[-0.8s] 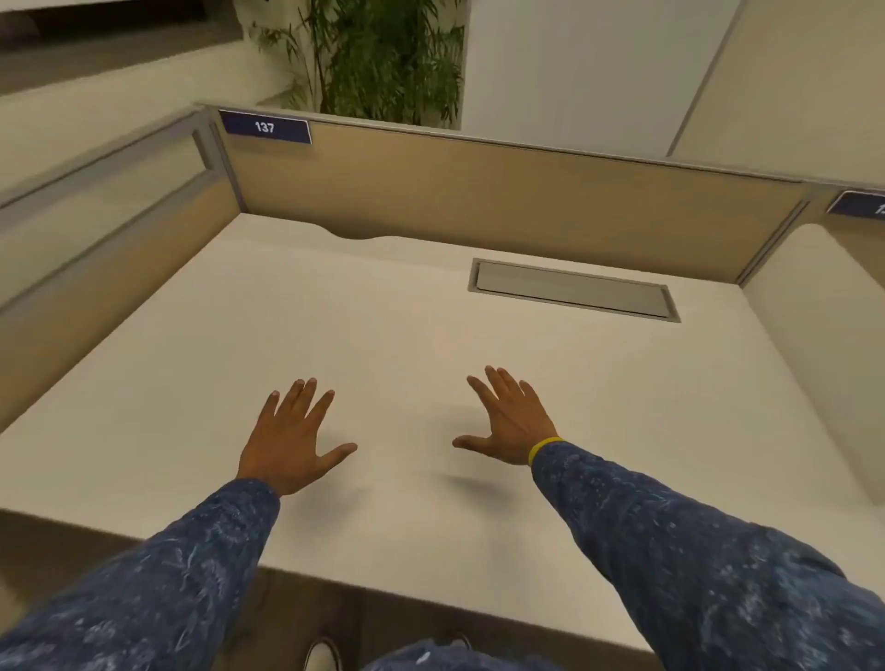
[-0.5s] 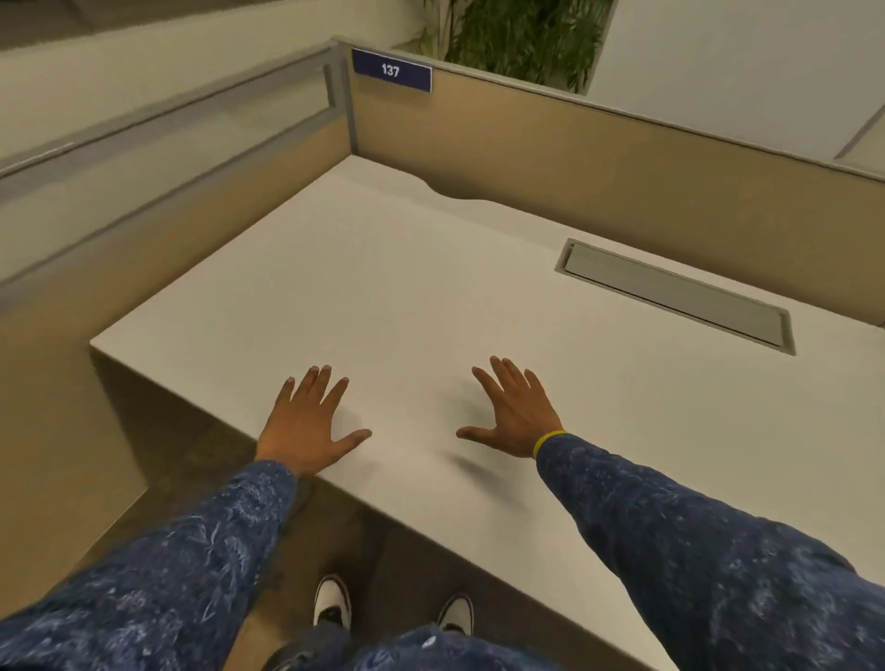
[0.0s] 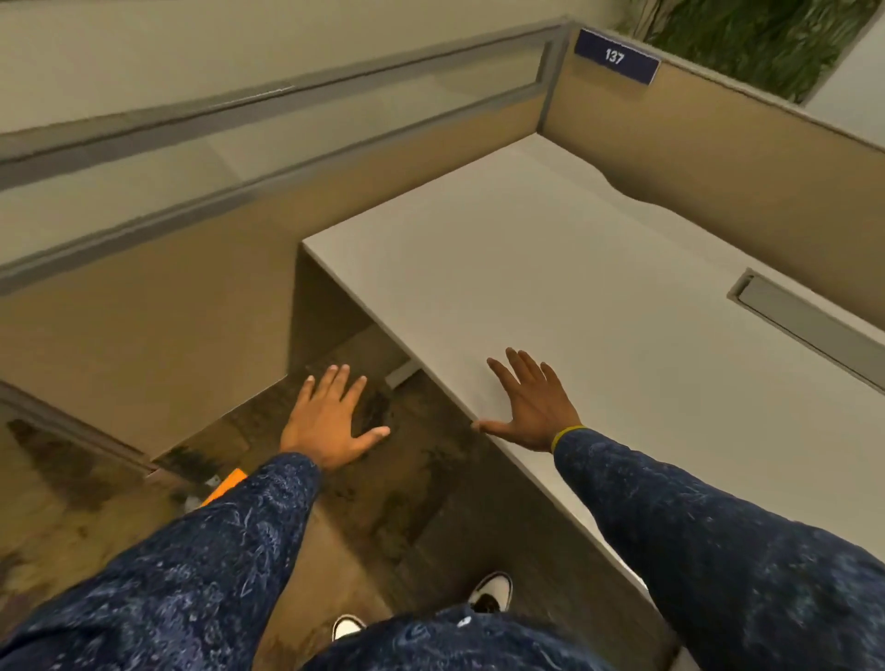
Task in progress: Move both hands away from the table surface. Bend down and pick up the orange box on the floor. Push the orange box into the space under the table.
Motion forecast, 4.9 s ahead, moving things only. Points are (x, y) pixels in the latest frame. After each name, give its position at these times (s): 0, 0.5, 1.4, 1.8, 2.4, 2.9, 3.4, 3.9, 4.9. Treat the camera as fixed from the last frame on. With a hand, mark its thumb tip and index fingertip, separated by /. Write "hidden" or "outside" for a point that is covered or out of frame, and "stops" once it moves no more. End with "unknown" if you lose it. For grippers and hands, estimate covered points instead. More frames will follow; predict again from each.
orange box: (225, 487) (225, 487) (225, 487) (225, 487) (225, 487) (210, 556) (217, 556) (270, 538) (402, 446)
left hand: (387, 424)/(359, 372) (215, 528)/(182, 485) outside (31, 625)/(11, 607) (164, 588)/(142, 569) (187, 554)/(161, 544) (192, 550)/(174, 548) (244, 532)/(235, 528) (371, 438)/(361, 434)
right hand: (472, 420)/(493, 355) (305, 493)/(324, 416) (174, 571)/(222, 505) (165, 593)/(210, 537) (222, 578)/(255, 539) (225, 571)/(260, 570) (237, 580)/(248, 582) (294, 558)/(306, 556) (417, 461)/(424, 459)

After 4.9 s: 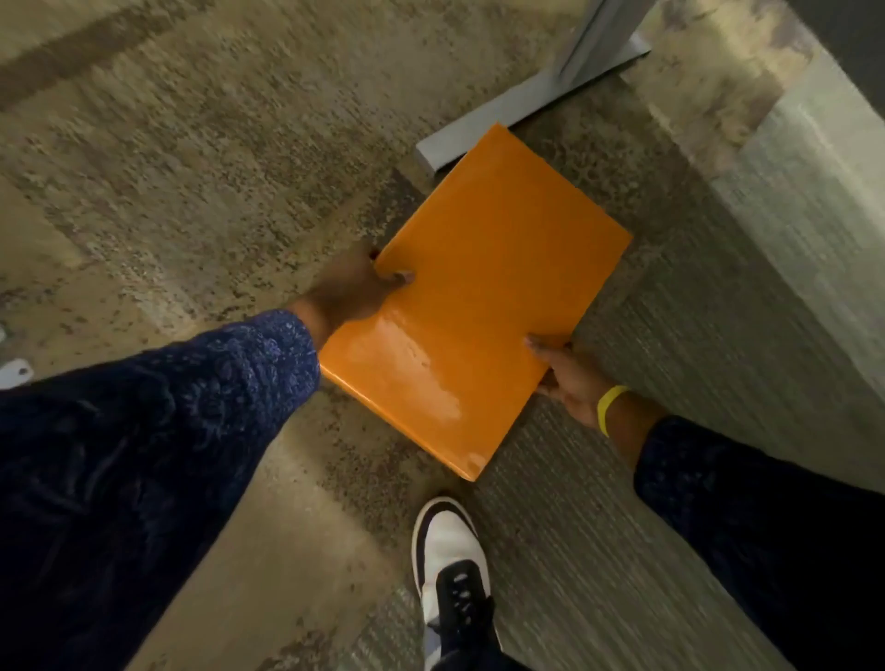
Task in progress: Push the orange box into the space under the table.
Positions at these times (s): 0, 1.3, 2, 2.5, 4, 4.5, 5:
orange box: (478, 297) (500, 239) (514, 233) (514, 233) (522, 205) (537, 188) (550, 173)
left hand: (413, 267)/(381, 255) (385, 316)/(383, 242) (431, 296)/(426, 166) (424, 267)/(440, 163) (449, 205)/(441, 184) unknown
right hand: (526, 338)/(530, 334) (479, 342)/(542, 329) (442, 365)/(524, 293) (455, 302)/(542, 283) (494, 282)/(521, 298) unknown

